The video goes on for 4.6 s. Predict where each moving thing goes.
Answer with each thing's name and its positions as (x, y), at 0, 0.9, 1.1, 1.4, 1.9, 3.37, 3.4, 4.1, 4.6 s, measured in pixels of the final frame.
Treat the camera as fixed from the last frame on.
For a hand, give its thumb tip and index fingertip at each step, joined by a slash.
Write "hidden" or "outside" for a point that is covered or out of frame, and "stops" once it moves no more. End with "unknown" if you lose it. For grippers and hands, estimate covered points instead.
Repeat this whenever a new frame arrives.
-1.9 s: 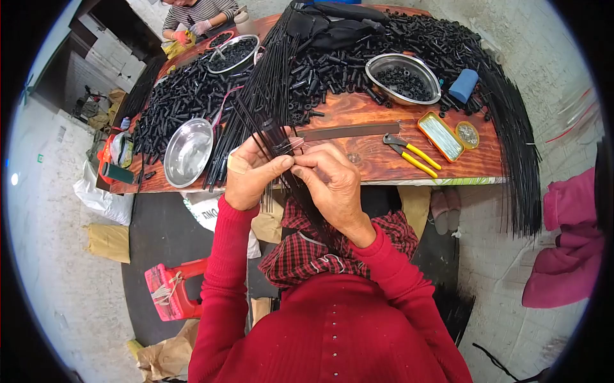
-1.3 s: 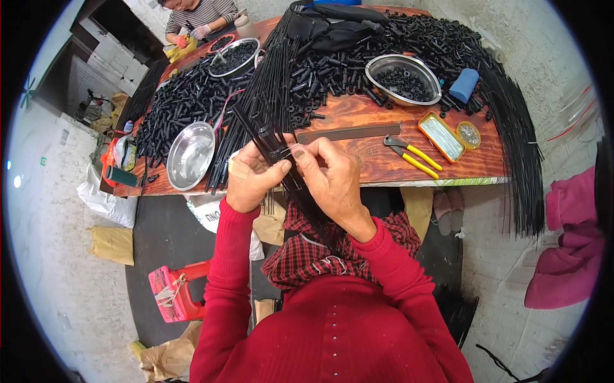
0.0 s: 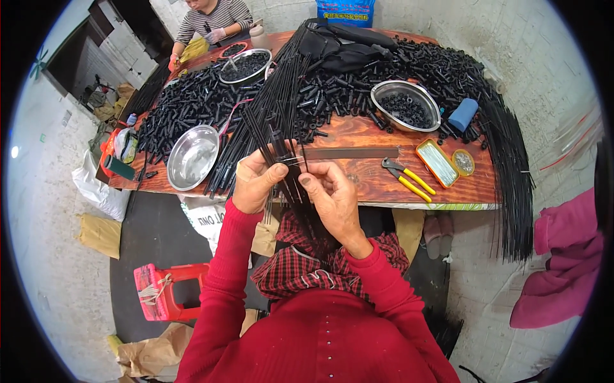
black umbrella rib assembly: (293, 182) (220, 185) (231, 194) (226, 198) (211, 209) (221, 222) (221, 224) (231, 229) (275, 217)
left hand: (284, 166)/(287, 143) (152, 121)/(167, 108) (169, 135)/(181, 120) (174, 149)/(180, 135) (141, 172)/(145, 151) (137, 188)/(135, 159) (133, 192)/(130, 162) (162, 197)/(160, 173) (268, 212)/(258, 190)
right hand: (304, 178)/(305, 172) (329, 247)/(328, 246) (326, 265)/(328, 263) (328, 251)/(333, 248) (333, 259)/(324, 252) (334, 264)/(330, 251) (329, 263)/(325, 250) (314, 301)/(307, 290) (332, 298)/(327, 290)

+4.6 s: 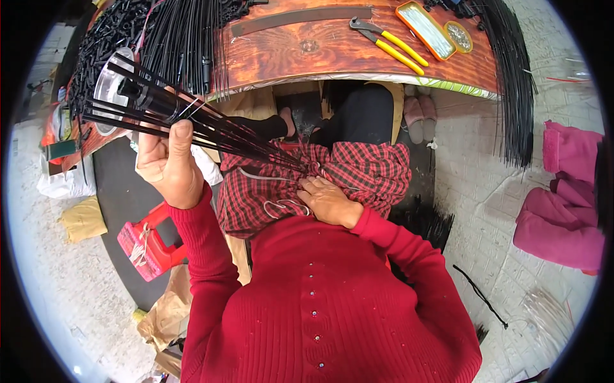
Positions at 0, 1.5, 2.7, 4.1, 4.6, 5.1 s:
black umbrella rib assembly: (197, 123) (198, 111) (197, 120) (199, 109) (200, 108) (203, 103)
left hand: (183, 119)/(165, 93) (181, 102)/(180, 77) (183, 112)/(178, 87) (195, 96)/(184, 73) stops
right hand: (311, 204)/(303, 194) (205, 97)/(209, 89) (205, 104)/(216, 104) (213, 97)/(209, 76) (213, 84)/(213, 83) (218, 94)/(217, 92)

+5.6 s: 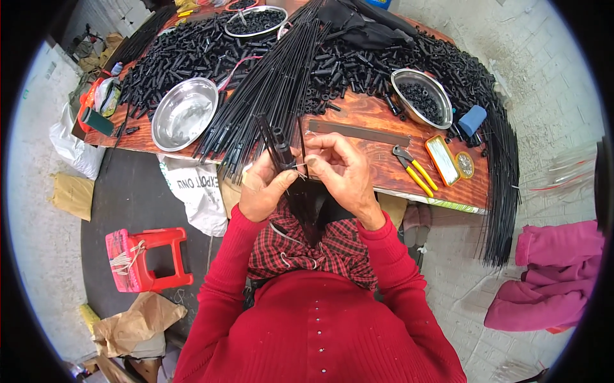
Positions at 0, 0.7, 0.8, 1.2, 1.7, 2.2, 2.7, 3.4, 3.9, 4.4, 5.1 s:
yellow-handled pliers: (413, 168) (413, 168) (413, 168) (413, 168) (412, 167) (387, 173) (324, 171) (345, 166) (330, 171) (345, 177) (347, 175)
left hand: (294, 173)/(294, 151) (304, 176)/(303, 155) (300, 172)/(300, 152) (300, 171)/(299, 152) (307, 176)/(308, 153) (304, 179)/(304, 162) (299, 180)/(299, 157) (304, 178)/(305, 159) stops
right hand: (313, 157)/(311, 152) (313, 132)/(306, 134) (323, 142)/(316, 142) (322, 170)/(321, 168) (418, 185)/(425, 179) (386, 180)/(373, 189) (321, 182)/(318, 173) (338, 178)/(333, 166) (325, 185)/(318, 171) (370, 187)/(352, 172) (374, 186)/(350, 169)

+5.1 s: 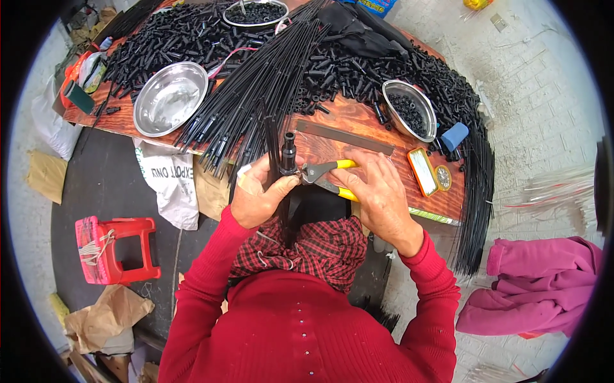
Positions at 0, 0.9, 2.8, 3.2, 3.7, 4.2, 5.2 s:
black umbrella rib assembly: (286, 180) (285, 189) (283, 195) (284, 192) (286, 191) stops
yellow-handled pliers: (337, 177) (341, 189) (343, 210) (339, 200) (338, 195) (338, 195) (321, 168)
left hand: (295, 180)/(298, 160) (292, 188)/(295, 170) (288, 201)/(294, 176) (291, 195)/(296, 172) (295, 194)/(299, 169) (288, 194)/(292, 155) (288, 187)/(291, 163)
right hand: (360, 190)/(339, 172) (344, 204)/(364, 193) (354, 200)/(351, 237) (341, 223)/(355, 199) (336, 210)/(350, 201) (334, 210)/(333, 202) (302, 181)/(308, 172)

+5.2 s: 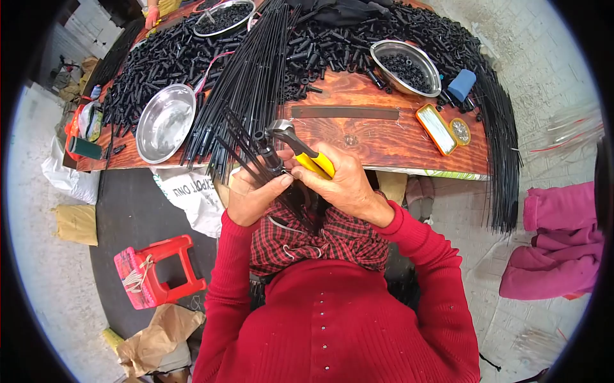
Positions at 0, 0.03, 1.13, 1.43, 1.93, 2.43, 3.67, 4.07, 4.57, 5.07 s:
black umbrella rib assembly: (283, 179) (282, 179) (284, 180) (287, 186) (289, 189) (283, 191) (277, 190) (271, 185) (273, 180) (280, 177)
yellow-handled pliers: (303, 153) (302, 154) (332, 174) (338, 202) (345, 204) (338, 204) (324, 205) (318, 202) (326, 192) (349, 175)
left hand: (287, 179)/(286, 153) (287, 179)/(286, 152) (292, 181)/(292, 157) (293, 193)/(296, 167) (298, 198)/(300, 173) (292, 201)/(294, 172) (282, 198)/(286, 176) (271, 192)/(280, 166) (263, 176)/(274, 147) (277, 176)/(284, 153)
right hand: (300, 169)/(305, 158) (299, 169)/(304, 158) (347, 177)/(336, 160) (343, 212)/(352, 230) (353, 191)/(361, 237) (356, 192)/(359, 234) (346, 195)/(335, 227) (344, 192)/(334, 229) (338, 209)/(332, 212) (353, 194)/(341, 188)

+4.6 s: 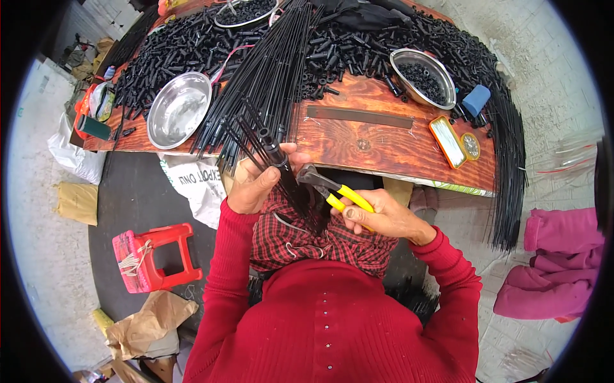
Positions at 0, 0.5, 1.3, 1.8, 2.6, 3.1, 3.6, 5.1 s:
black umbrella rib assembly: (285, 177) (292, 175) (304, 178) (301, 178) (293, 175) (283, 172) (291, 173) (301, 168)
yellow-handled pliers: (336, 193) (361, 179) (355, 195) (355, 192) (337, 185) (397, 167) (474, 140) (482, 146)
left hand: (276, 172)/(288, 144) (290, 173)/(298, 151) (303, 178)/(308, 156) (305, 178)/(310, 156) (291, 171)/(295, 152) (282, 173)/(287, 151) (287, 171)/(291, 149) (297, 165)/(301, 143)
right hand: (346, 212)/(340, 214) (363, 199)/(351, 192) (371, 210)/(352, 204) (373, 207)/(354, 204) (349, 196)/(336, 198) (384, 189)/(379, 185) (476, 143)/(477, 143) (475, 142)/(474, 144)

